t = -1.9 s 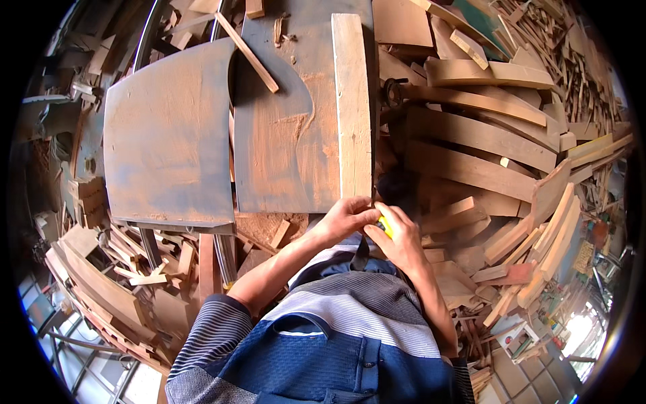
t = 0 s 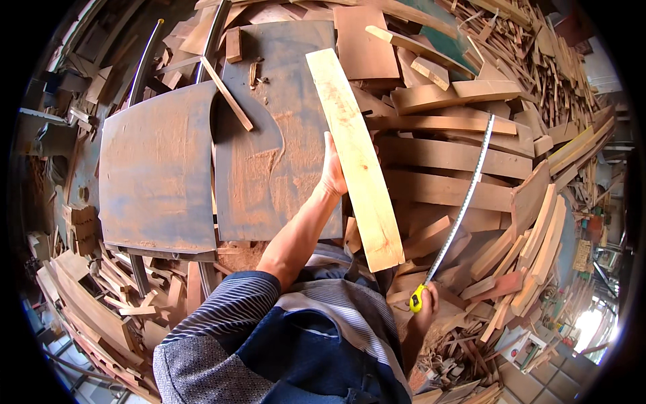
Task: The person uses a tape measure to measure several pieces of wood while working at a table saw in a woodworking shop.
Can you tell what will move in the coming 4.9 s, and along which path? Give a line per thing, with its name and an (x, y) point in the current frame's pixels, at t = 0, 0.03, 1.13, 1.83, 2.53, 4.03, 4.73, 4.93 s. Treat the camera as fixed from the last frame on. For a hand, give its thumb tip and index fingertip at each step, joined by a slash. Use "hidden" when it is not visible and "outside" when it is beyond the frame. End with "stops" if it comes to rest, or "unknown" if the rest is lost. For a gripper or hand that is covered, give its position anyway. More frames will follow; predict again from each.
yellow tape measure: (417, 299) (418, 297) (412, 256) (427, 286) (425, 284) (417, 280) (410, 278) (421, 283)
pale thick wooden plank: (358, 157) (359, 155) (386, 157) (375, 168) (348, 171) (351, 171) (345, 172) (351, 174)
left hand: (326, 129)/(367, 132) (327, 128)/(367, 131) (377, 149)/(385, 155) (350, 141)/(371, 149) (318, 140)/(340, 144) (319, 140)/(337, 145) (318, 143)/(343, 146) (318, 141)/(355, 144)
right hand: (427, 290)/(426, 282) (427, 288)/(427, 279) (407, 255)/(413, 246) (418, 284)/(426, 273) (415, 282)/(426, 267) (408, 280)/(418, 268) (406, 279)/(412, 270) (420, 283)/(425, 273)

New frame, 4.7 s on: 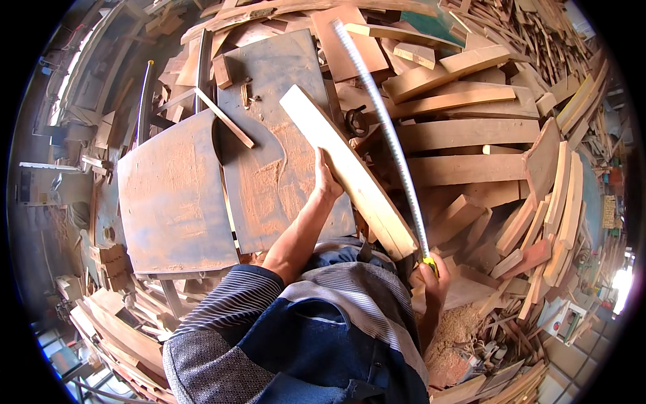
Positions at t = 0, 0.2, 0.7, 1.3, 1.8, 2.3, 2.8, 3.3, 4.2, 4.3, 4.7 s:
yellow tape measure: (429, 264) (441, 266) (447, 270) (447, 269) (445, 269) (432, 271) (423, 275) (428, 297) stops
pale thick wooden plank: (346, 170) (350, 170) (353, 157) (351, 154) (346, 159) (346, 165) (338, 174) (339, 187) stops
left hand: (314, 146)/(341, 145) (313, 145)/(349, 140) (356, 132)/(373, 132) (359, 129)/(371, 124) (349, 136)/(364, 129) (351, 137)/(362, 133) (345, 138)/(353, 133) (340, 137)/(344, 139) stops
right hand: (425, 265)/(430, 255) (439, 266)/(444, 255) (446, 270)/(451, 259) (444, 269)/(450, 257) (443, 270)/(450, 258) (424, 271)/(435, 256) (414, 276)/(426, 258) (419, 298)/(431, 283) stops

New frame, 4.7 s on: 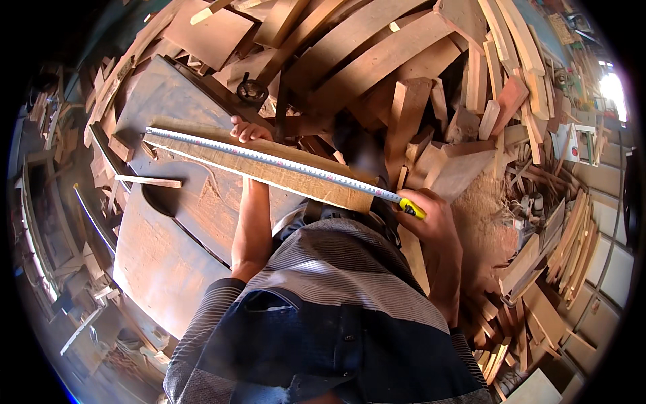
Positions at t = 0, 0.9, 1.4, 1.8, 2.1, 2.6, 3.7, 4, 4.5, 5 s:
yellow tape measure: (412, 208) (442, 170) (428, 128) (349, 63) (425, 94) (453, 108) (397, 183) (380, 187) (379, 182) (375, 177)
pale thick wooden plank: (259, 164) (265, 68) (302, 64) (326, 72) (315, 72) (327, 71) (269, 95) (238, 118) (228, 126) (223, 128)
left hand: (233, 125)/(232, 124) (240, 50)/(261, 50) (297, 61)/(304, 57) (327, 76)/(332, 66) (309, 79)/(319, 71) (316, 79)/(327, 73) (266, 89)/(271, 86) (235, 110)/(231, 114) (254, 138)/(236, 143) (279, 168)/(252, 164)
right hand: (401, 215)/(402, 194) (439, 175)/(439, 157) (415, 132)/(420, 110) (335, 70)/(333, 49) (409, 98)/(411, 75) (442, 111)/(444, 88) (403, 168)/(393, 169) (382, 172)/(377, 172) (377, 168)/(372, 168) (370, 163)/(369, 161)

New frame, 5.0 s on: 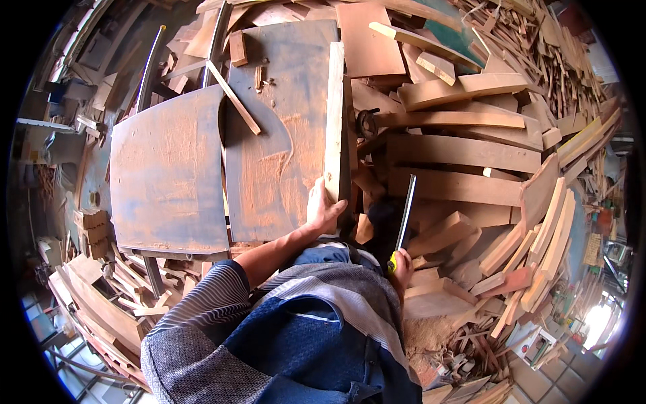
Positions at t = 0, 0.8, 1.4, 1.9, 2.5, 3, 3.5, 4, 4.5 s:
yellow tape measure: (393, 264) (396, 260) (407, 254) (412, 219) (409, 200) (415, 209) (401, 261) stops
pale thick wooden plank: (336, 131) (337, 131) (332, 141) (322, 144) (319, 144) (320, 143) (325, 139) (324, 142) (322, 144)
left hand: (345, 200)/(328, 177) (341, 200)/(328, 177) (324, 192)/(346, 181) (289, 174)/(334, 181) (295, 178)/(332, 187) (291, 179)/(334, 186) (310, 183)/(333, 191) unknown
right hand: (400, 252)/(398, 249) (404, 247)/(398, 247) (413, 244)/(410, 237) (405, 223)/(405, 207) (403, 206)/(402, 187) (407, 211)/(412, 200) (394, 256)/(400, 252) stops

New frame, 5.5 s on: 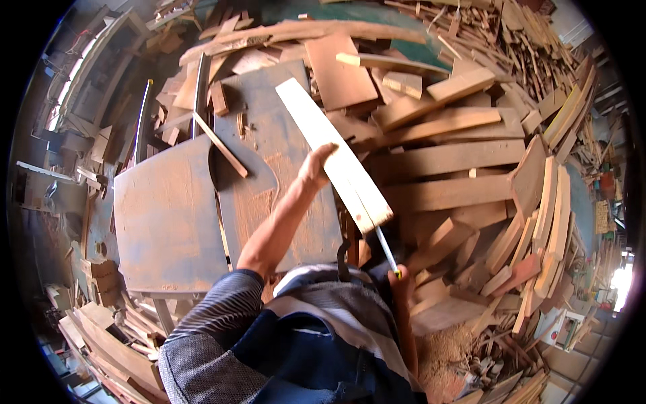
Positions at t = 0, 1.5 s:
pale thick wooden plank: (334, 154) (370, 173)
left hand: (333, 143)/(341, 142) (375, 181)/(382, 175)

